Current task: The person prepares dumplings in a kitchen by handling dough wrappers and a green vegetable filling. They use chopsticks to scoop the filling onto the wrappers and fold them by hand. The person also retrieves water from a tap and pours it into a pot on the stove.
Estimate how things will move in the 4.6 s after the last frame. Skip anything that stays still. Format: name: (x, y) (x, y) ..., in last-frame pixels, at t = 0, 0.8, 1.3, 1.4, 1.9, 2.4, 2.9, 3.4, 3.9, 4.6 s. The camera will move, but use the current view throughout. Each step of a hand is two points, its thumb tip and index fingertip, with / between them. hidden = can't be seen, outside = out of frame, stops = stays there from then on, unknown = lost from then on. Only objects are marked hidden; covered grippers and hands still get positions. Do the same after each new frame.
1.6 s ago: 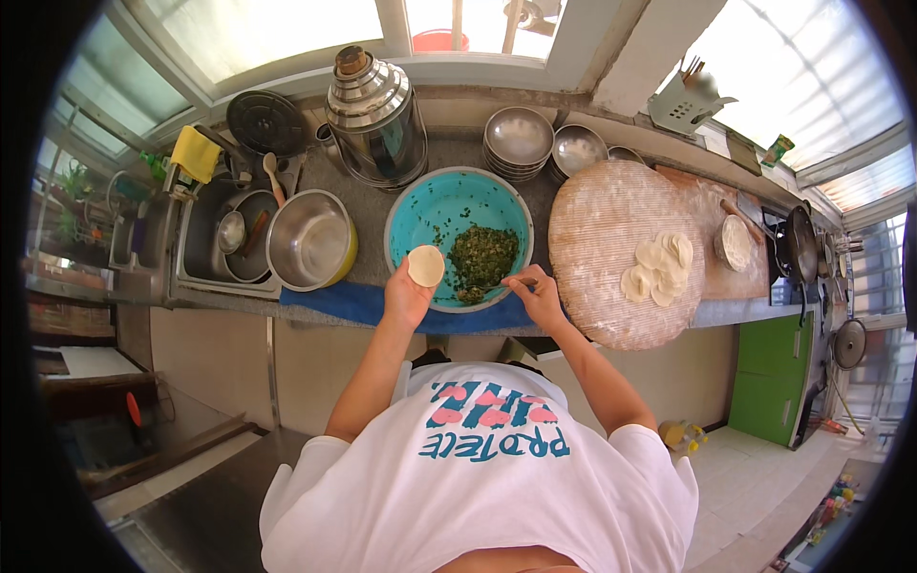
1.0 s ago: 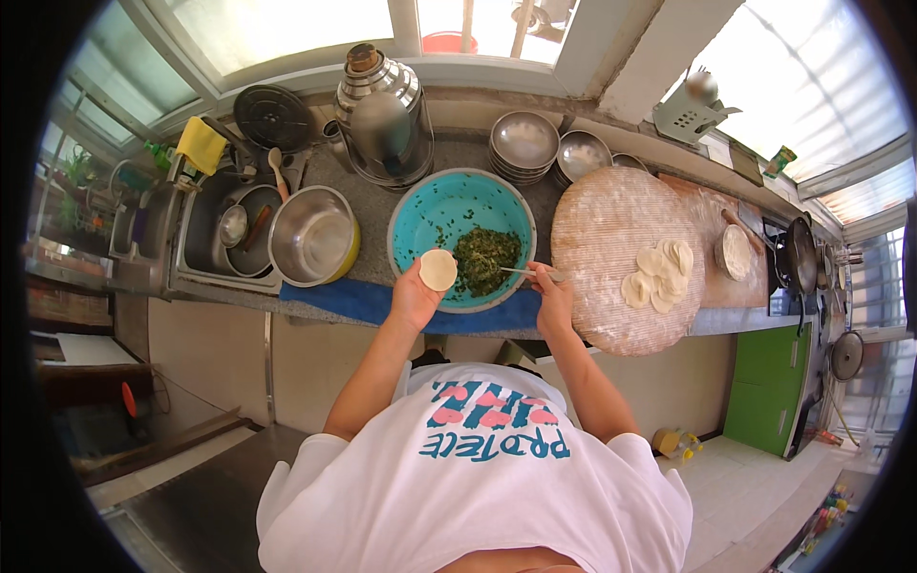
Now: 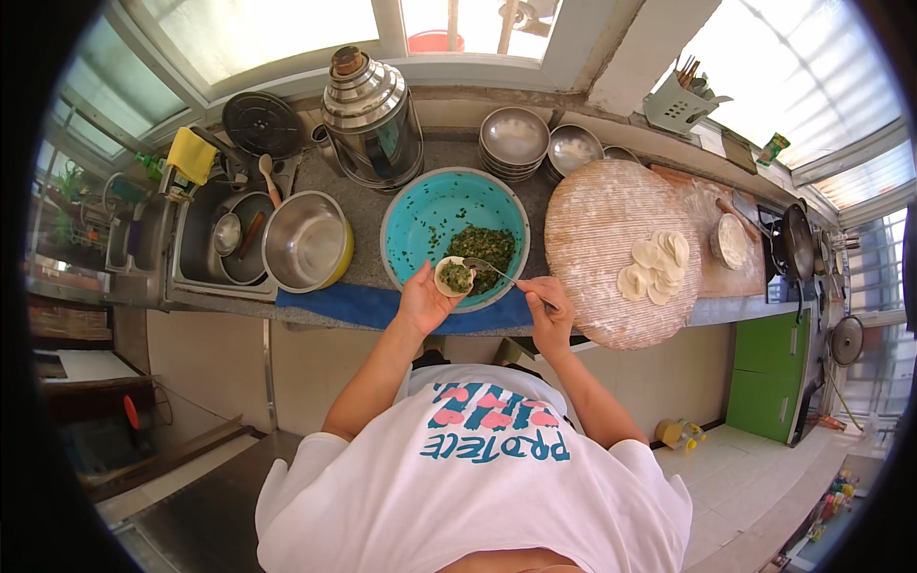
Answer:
metal spoon: (496, 271) (489, 277) (487, 277) (485, 279) (486, 279) (492, 263) (488, 272) (488, 279) (485, 284) (494, 301)
left hand: (427, 260)/(456, 257) (418, 250)/(445, 246) (428, 250)/(460, 251) (426, 250)/(458, 251) (420, 249)/(450, 248) (423, 249)/(454, 245) (427, 256)/(459, 246) (430, 250)/(468, 249) (427, 248)/(472, 256) (434, 248)/(477, 259)
right hand: (527, 294)/(522, 286) (516, 311)/(508, 303) (515, 310)/(506, 302) (515, 315)/(502, 306) (520, 317)/(503, 306) (513, 293)/(507, 284) (501, 306)/(497, 295) (508, 319)/(499, 307) (515, 322)/(500, 309) (517, 325)/(511, 318)

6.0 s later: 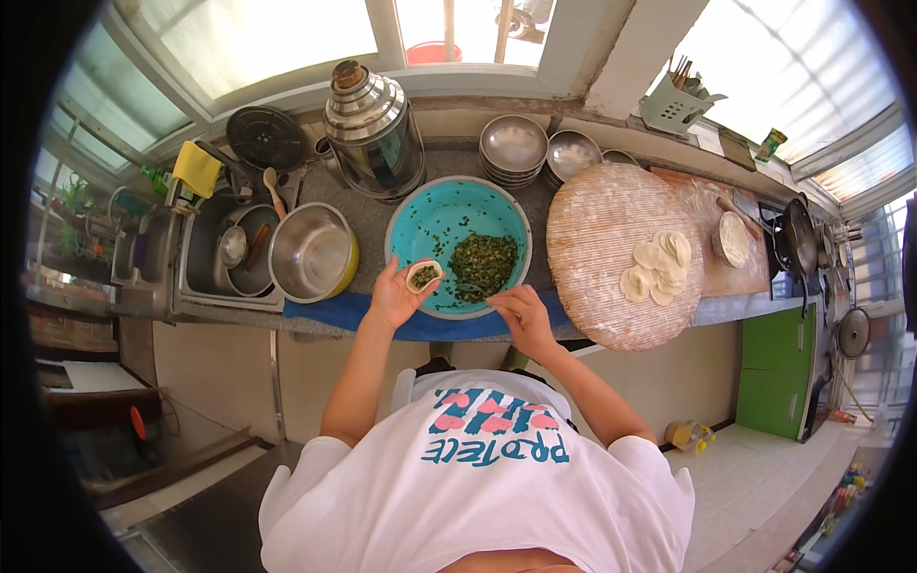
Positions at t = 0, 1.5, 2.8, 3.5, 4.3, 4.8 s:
dumpling wrapper / dumpling: (424, 276) (495, 285) (499, 271) (505, 276) (512, 277) (516, 280)
metal spoon: (479, 297) (482, 319) (482, 319) hidden hidden hidden
left hand: (396, 255)/(431, 261) (506, 297)/(513, 279) (507, 282)/(514, 267) (516, 286)/(520, 255) (517, 286)/(525, 277) (523, 286)/(530, 282)
right hand: (499, 309)/(494, 300) (509, 288)/(513, 283) (516, 276)/(515, 267) (522, 279)/(522, 266) stops

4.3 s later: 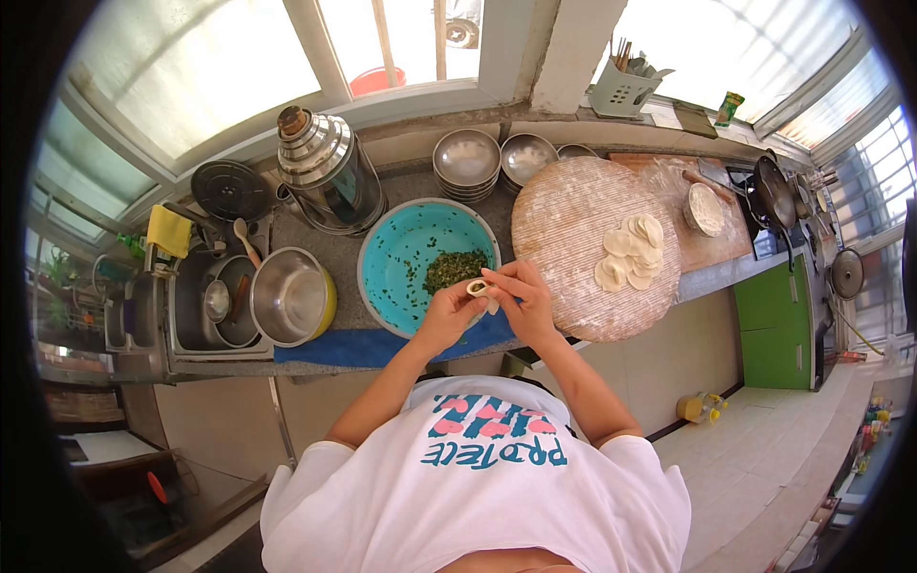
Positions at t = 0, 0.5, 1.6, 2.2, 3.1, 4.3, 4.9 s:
left hand: (487, 299)/(494, 288) (493, 298)/(500, 292) (485, 291)/(489, 279) (484, 293)/(488, 275) (479, 286)/(482, 267) (493, 292)/(493, 273) (495, 296)/(495, 277)
right hand: (492, 289)/(487, 278) (493, 288)/(487, 278) (502, 272)/(499, 262) (500, 294)/(503, 282) (502, 290)/(506, 271) (507, 293)/(511, 278) (507, 296)/(510, 278)

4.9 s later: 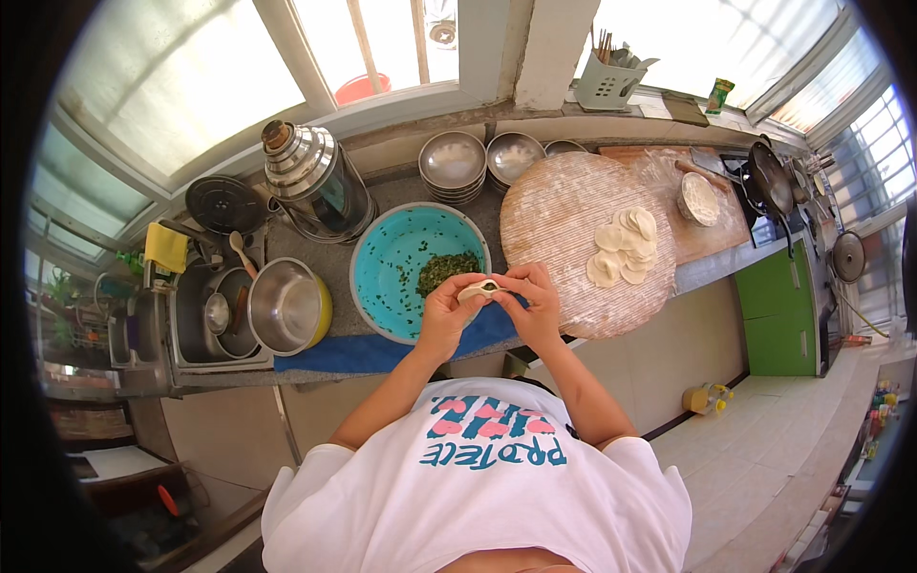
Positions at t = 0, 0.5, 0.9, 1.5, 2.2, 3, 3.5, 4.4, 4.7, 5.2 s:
left hand: (482, 298)/(482, 278) (487, 298)/(486, 276) (492, 304)/(487, 273) (492, 302)/(484, 267) (487, 296)/(492, 290) (486, 294)/(475, 259) (490, 297)/(481, 262) (488, 297)/(481, 269) stops
right hand: (494, 297)/(496, 279) (501, 289)/(499, 277) (499, 290)/(496, 280) (491, 289)/(488, 278) (480, 282)/(480, 276) stops

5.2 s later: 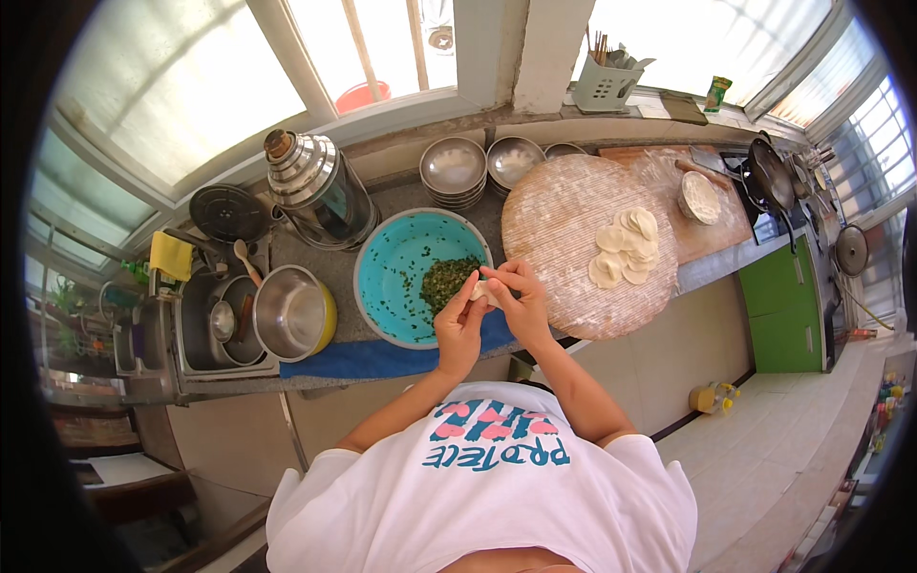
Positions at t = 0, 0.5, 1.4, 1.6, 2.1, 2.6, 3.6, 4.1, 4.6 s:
dumpling wrapper / dumpling: (484, 291) (482, 290) (485, 297) (483, 293) (484, 292) (485, 289) (490, 288) (514, 288) (551, 262)
left hand: (486, 300)/(476, 273) (485, 299)/(477, 272) (493, 305)/(487, 276) (491, 304)/(485, 277) (493, 302)/(488, 275) (493, 300)/(490, 274) (500, 298)/(499, 274) (519, 298)/(509, 258) (540, 284)/(524, 248)
right hand: (488, 282)/(485, 272) (491, 281)/(487, 277) (492, 285)/(491, 277) (493, 285)/(494, 283) (497, 284)/(495, 283) (500, 281)/(498, 278) (509, 277)/(508, 279) (525, 295)/(520, 262) (558, 276)/(551, 254)

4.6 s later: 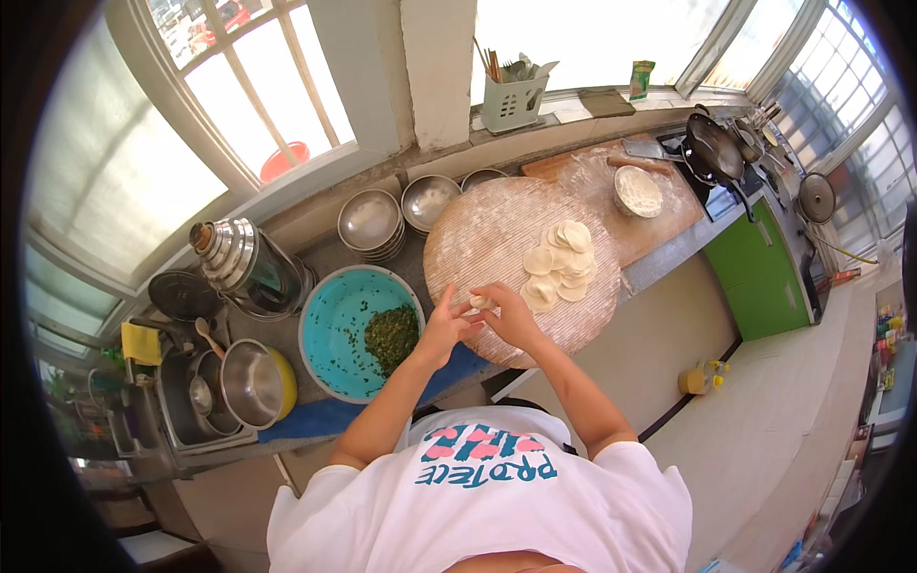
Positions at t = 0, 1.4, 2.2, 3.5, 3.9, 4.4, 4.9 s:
dumpling wrapper / dumpling: (477, 299) (542, 202) hidden (510, 203) stops
pair of wooden chopsticks: hidden hidden hidden (516, 80) (505, 276) (482, 335) (409, 379)
left hand: (471, 323)/(452, 288) (479, 356)/(456, 347) (444, 349)/(432, 330) (495, 237)/(503, 227) (493, 283)/(505, 277) (481, 349)/(489, 342) (400, 373)/(409, 368)
right hand: (488, 312)/(476, 291) (543, 207)/(538, 193) (494, 212)/(497, 206) (521, 107)/(522, 99) (524, 352)/(508, 347) (483, 287)/(473, 286) (438, 395)/(414, 360)

